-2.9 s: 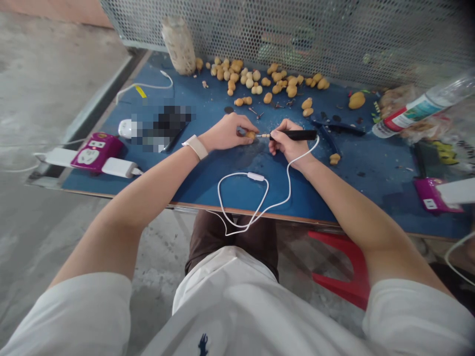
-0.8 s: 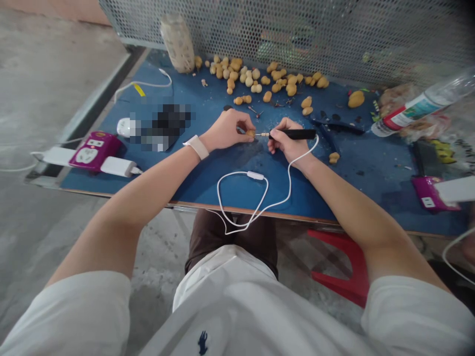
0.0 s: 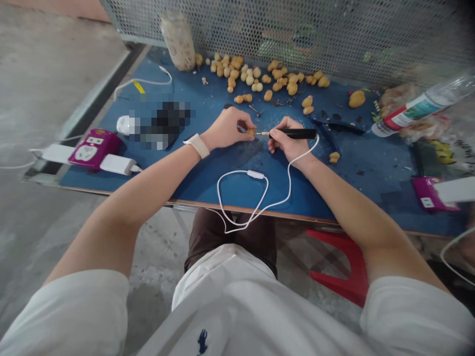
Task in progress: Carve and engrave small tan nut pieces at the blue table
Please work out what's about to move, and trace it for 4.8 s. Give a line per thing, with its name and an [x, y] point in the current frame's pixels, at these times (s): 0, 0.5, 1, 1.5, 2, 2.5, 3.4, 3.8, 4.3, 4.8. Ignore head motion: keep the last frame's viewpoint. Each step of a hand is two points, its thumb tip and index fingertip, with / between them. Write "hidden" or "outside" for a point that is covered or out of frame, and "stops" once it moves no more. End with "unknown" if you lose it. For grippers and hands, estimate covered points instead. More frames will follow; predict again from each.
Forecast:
black rotary engraving pen with white cord: [292, 133] [292, 134] [292, 135] [293, 136] [292, 138] [289, 139] [283, 142] [284, 142] [286, 142] [288, 141]
right hand: [264, 127]/[277, 131] [263, 128]/[278, 132] [260, 128]/[278, 130] [261, 129]/[277, 130] [263, 133]/[274, 129] [260, 136]/[273, 129] [255, 142]/[265, 130] [256, 141]/[266, 129] [257, 141]/[266, 131] [256, 137]/[265, 129]

